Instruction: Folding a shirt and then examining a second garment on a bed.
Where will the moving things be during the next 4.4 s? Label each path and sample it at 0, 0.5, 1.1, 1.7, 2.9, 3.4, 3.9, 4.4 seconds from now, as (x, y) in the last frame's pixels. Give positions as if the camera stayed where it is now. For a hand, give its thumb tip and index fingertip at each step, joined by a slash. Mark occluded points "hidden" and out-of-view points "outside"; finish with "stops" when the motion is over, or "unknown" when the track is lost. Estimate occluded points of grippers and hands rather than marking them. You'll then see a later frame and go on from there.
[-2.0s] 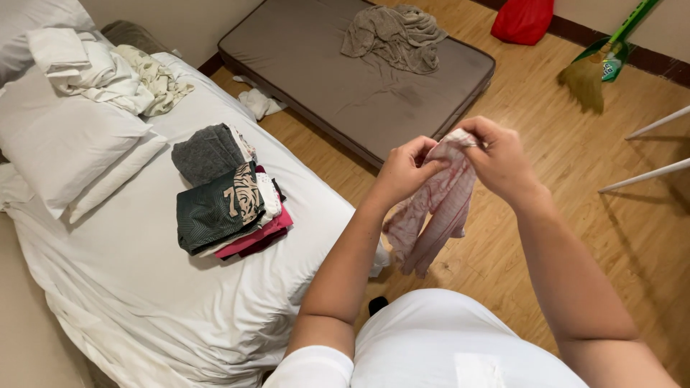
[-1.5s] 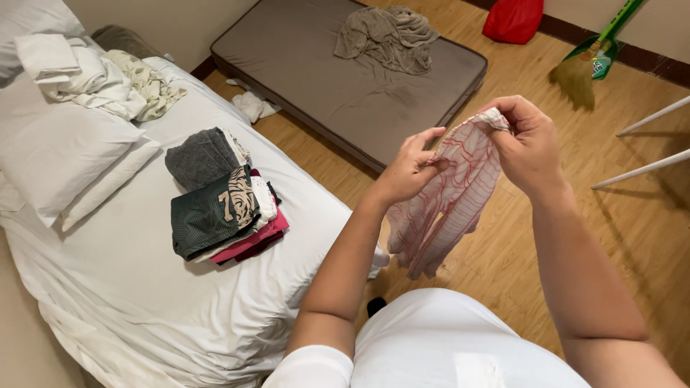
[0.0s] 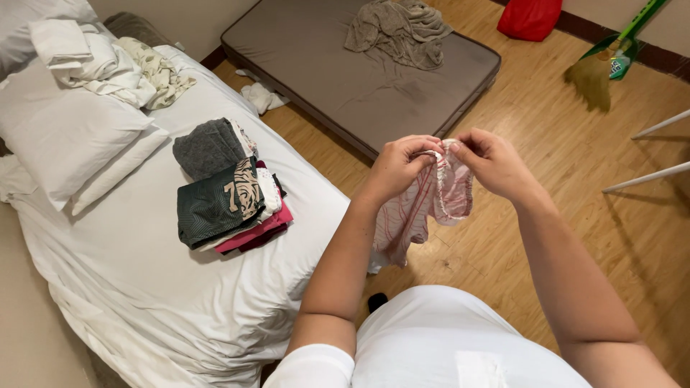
pink plaid shorts: (423, 200) (440, 198) (449, 197) (434, 206) (443, 197) (429, 197) (439, 198) (439, 184)
left hand: (435, 158)/(441, 152) (437, 166)/(441, 161) (439, 178)/(443, 174) (427, 171)/(433, 168) (432, 160)/(432, 158) (434, 155)/(431, 152) (429, 175)/(459, 143) (436, 137)/(429, 109)
right hand: (449, 147)/(449, 146) (460, 143)/(462, 141) (477, 131)/(476, 128) (455, 157)/(453, 155) (468, 155)/(457, 139) (462, 156)/(447, 140) (440, 165)/(449, 123) (464, 164)/(444, 124)

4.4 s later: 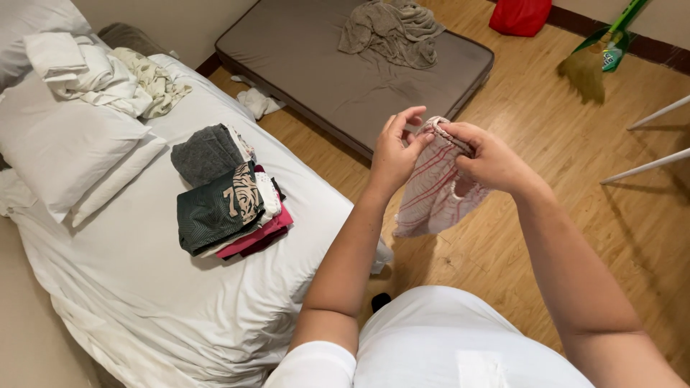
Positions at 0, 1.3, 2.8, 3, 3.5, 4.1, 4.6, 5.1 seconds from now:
pink plaid shorts: (437, 183) (429, 196) (424, 189) (429, 188) (432, 173) (456, 201) (463, 218) (447, 203)
left hand: (432, 136)/(424, 109) (447, 145)/(450, 112) (446, 127)/(449, 119) (453, 118)/(457, 109) (436, 85)/(436, 76) (467, 124)/(478, 97) (492, 148)/(498, 124) (481, 133)/(471, 131)
right hand: (460, 162)/(439, 123) (443, 155)/(443, 124) (452, 146)/(449, 138) (443, 161)/(447, 146) (450, 171)/(447, 167) (462, 153)/(461, 147) (475, 150)/(470, 144) (466, 164)/(464, 152)

